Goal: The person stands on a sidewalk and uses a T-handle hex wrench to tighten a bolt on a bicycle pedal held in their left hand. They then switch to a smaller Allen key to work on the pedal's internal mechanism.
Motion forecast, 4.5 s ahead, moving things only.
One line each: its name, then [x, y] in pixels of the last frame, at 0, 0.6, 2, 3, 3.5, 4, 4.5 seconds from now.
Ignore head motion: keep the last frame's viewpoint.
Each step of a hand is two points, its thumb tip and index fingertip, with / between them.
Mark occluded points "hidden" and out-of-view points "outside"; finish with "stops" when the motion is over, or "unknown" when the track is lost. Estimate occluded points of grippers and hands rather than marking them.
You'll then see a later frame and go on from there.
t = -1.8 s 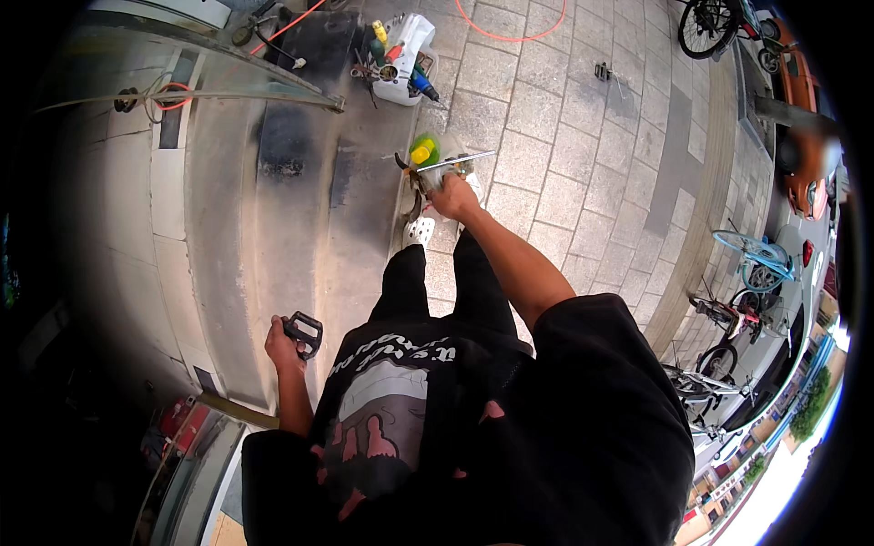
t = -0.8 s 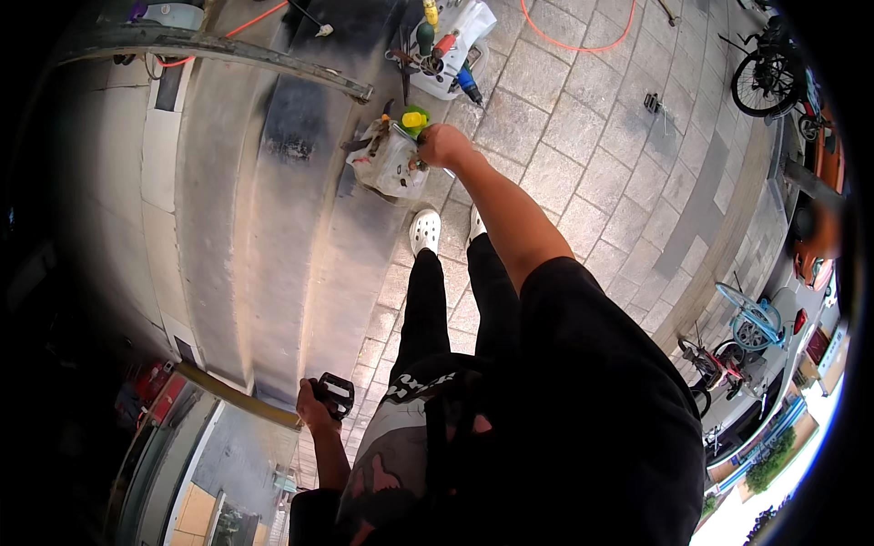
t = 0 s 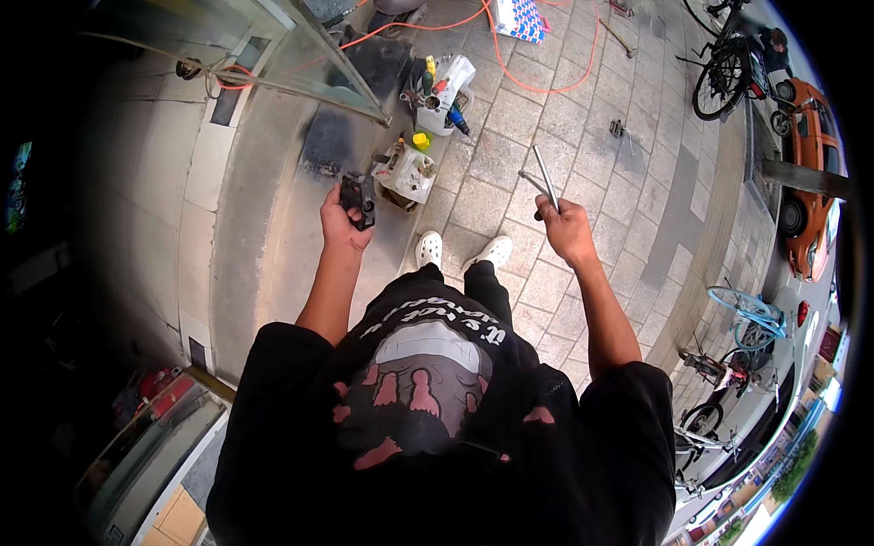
black bicycle pedal: [358, 201] [414, 160] [441, 192] [518, 175] [610, 114] [579, 74] [560, 58]
T-handle socket wrench: [541, 187] [602, 292] [572, 350] [624, 262] [659, 191] [666, 136] [636, 88]
left hand: [336, 182]/[348, 186] [392, 144]/[408, 149] [389, 158]/[414, 164] [494, 146]/[511, 156] [581, 83]/[595, 89] [501, 59]/[512, 70] [428, 75]/[419, 73]
right hand: [541, 199]/[545, 217] [643, 341]/[628, 338] [598, 389]/[597, 367] [648, 287]/[638, 281] [695, 216]/[686, 217] [697, 148]/[692, 156] [663, 86]/[668, 101]

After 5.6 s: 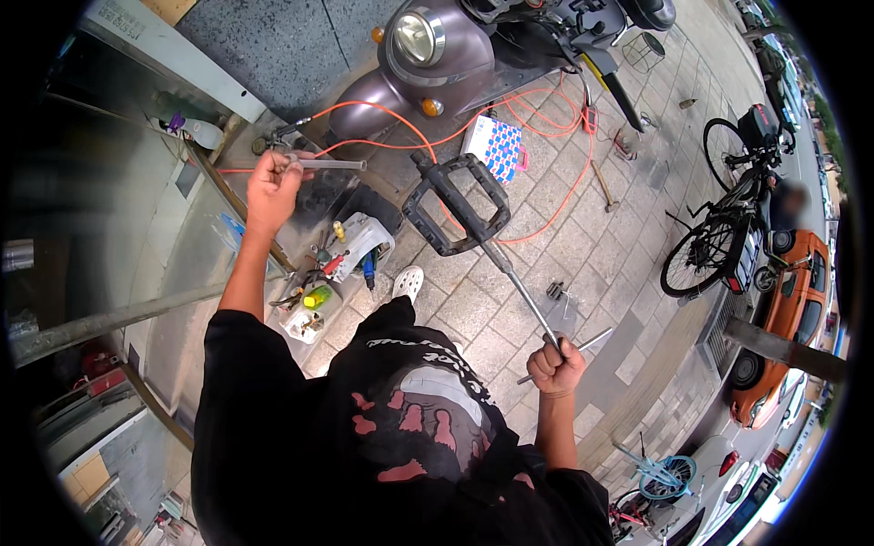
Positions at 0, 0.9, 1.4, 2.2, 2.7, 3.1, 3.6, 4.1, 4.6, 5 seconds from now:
black bicycle pedal: [457, 205] [478, 253] [482, 239] [491, 345] [451, 298] [451, 296] [433, 253] [444, 287] [479, 308] [510, 308]
T-handle socket wrench: [534, 310] [547, 371] [555, 364] [579, 427] [557, 446] [565, 455] [580, 445] [567, 422] [583, 430] [600, 431]
silver combination spanner: [325, 164] [415, 302] [435, 269] [447, 275] [419, 313] [404, 334] [429, 317] hidden hidden hidden
left hand: [298, 163]/[295, 164] [402, 329]/[412, 295] [414, 295]/[421, 270] [440, 260]/[431, 280] [446, 240]/[450, 258] [446, 238]/[480, 249] [399, 209]/[451, 206] [413, 231]/[475, 233] [461, 256]/[502, 237] [528, 260]/[548, 243]
right hand: [569, 342]/[553, 348] [576, 410]/[557, 411] [589, 416]/[571, 408] [592, 472]/[602, 456] [575, 486]/[583, 478] [578, 489]/[586, 480] [588, 494]/[595, 480] [598, 471]/[586, 465] [604, 459]/[586, 461] [634, 448]/[616, 459]

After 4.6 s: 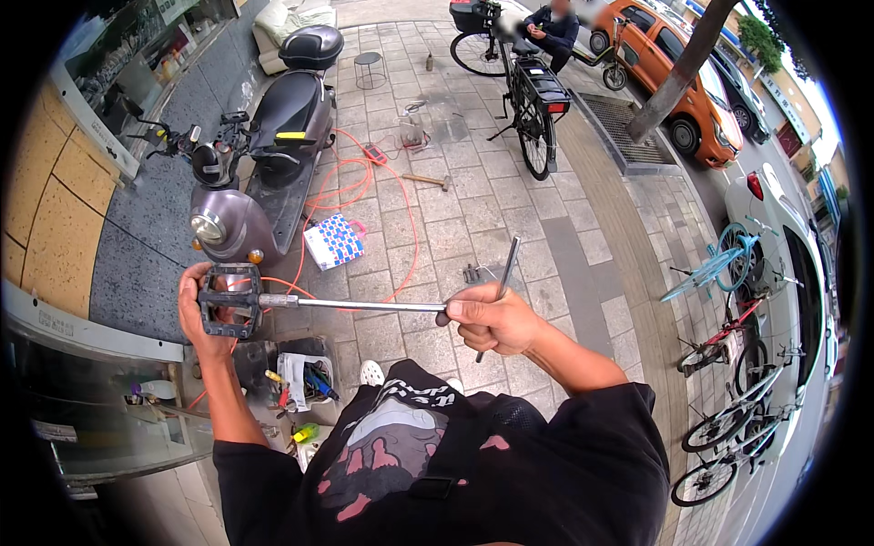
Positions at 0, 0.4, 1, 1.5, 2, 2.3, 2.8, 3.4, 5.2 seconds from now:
black bicycle pedal: [231, 300] [252, 290] [283, 283] [294, 277] [306, 272] [320, 268] [328, 277] [329, 272] [287, 422]
T-handle socket wrench: [382, 306] [406, 293] [433, 259] [430, 256] [444, 258] [459, 257] [467, 266] [458, 253] [388, 345]
silver combination spanner: hidden hidden hidden hidden hidden [337, 316] [354, 305] [370, 312] [322, 402]
left hand: [185, 281]/[205, 266] [211, 262]/[235, 251] [246, 271]/[264, 252] [258, 266]/[276, 250] [276, 263]/[293, 252] [289, 260]/[308, 249] [310, 271]/[324, 272] [318, 266]/[326, 280] [275, 413]/[280, 399]
right hand: [455, 306]/[445, 323] [472, 271]/[482, 295] [522, 215]/[524, 252] [519, 216]/[523, 248] [527, 222]/[528, 247] [537, 226]/[539, 252] [536, 230]/[546, 255] [540, 192]/[557, 225] [395, 348]/[402, 345]

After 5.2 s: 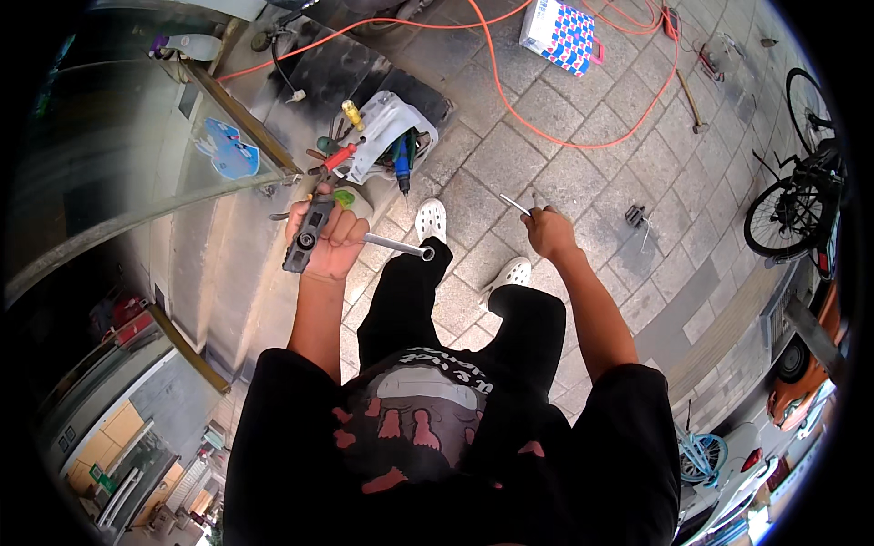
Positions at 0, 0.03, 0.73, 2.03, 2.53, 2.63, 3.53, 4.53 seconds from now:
black bicycle pedal: [309, 233] [317, 231] [355, 234] [328, 247] [336, 238] [338, 236] [342, 241] [342, 226]
T-handle socket wrench: [526, 210] [516, 201] [464, 258] stops
silver combination spanner: [391, 244] [398, 235] [401, 215] [370, 227] [376, 218] stops
thin screwdriver with brown handle: hidden hidden hidden [369, 218] [397, 227] [403, 235] [388, 244] [390, 243]
left hand: [300, 202]/[326, 188] [305, 201]/[329, 187] [340, 209]/[351, 202] [310, 242]/[315, 230] [316, 235]/[320, 221] [315, 233]/[320, 217] [318, 238]/[325, 219] [323, 224]/[329, 203]
right hand: [529, 222]/[536, 224] [518, 220]/[525, 221] [383, 91]/[384, 81] [384, 212]/[378, 199] [415, 229]/[413, 215] [418, 236]/[415, 226] [431, 235]/[417, 228] [443, 239]/[433, 234]

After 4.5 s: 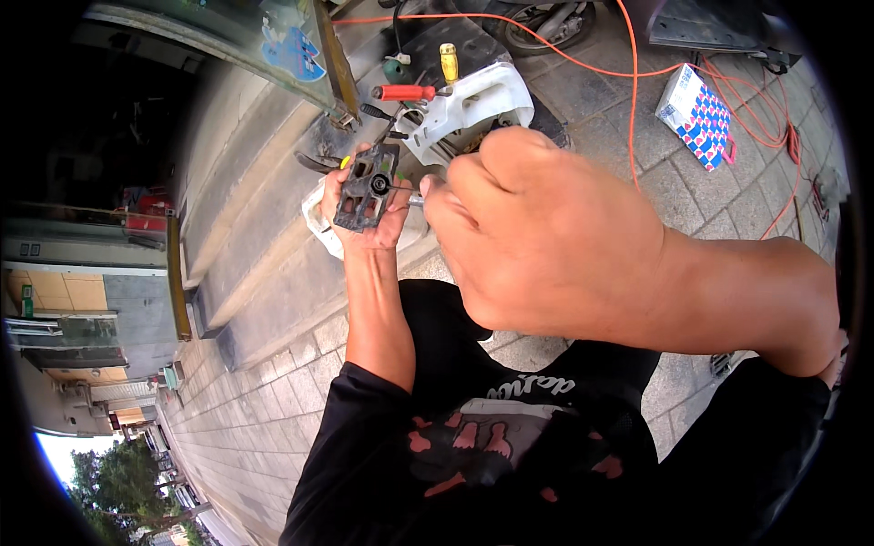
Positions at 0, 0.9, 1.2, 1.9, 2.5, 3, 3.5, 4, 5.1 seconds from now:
black bicycle pedal: [366, 187] [379, 185] [379, 183] [390, 177] [375, 194] [371, 202] [384, 183] [366, 191] [386, 166]
silver combination spanner: [415, 199] [437, 201] [435, 203] [441, 216] [438, 193] [428, 187] [430, 217] [437, 201] [439, 204]
thin screwdriver with brown handle: [411, 190] [443, 183] [440, 180] [447, 171] [477, 208] [462, 215] [439, 186] [456, 184] [446, 146]
left hand: [340, 166]/[365, 145] [346, 172]/[370, 145] [347, 170]/[374, 144] [358, 166]/[392, 147] [340, 175]/[365, 148] [332, 182]/[359, 154] [359, 165]/[383, 150] [333, 179]/[359, 147] [349, 160]/[379, 139]
right hand: [518, 234]/[504, 212] [533, 218]/[487, 180] [532, 230]/[472, 178] [539, 207]/[485, 162] [531, 217]/[529, 218] [520, 217]/[501, 221] [533, 207]/[521, 198] [526, 189]/[513, 193] [546, 166]/[531, 155]

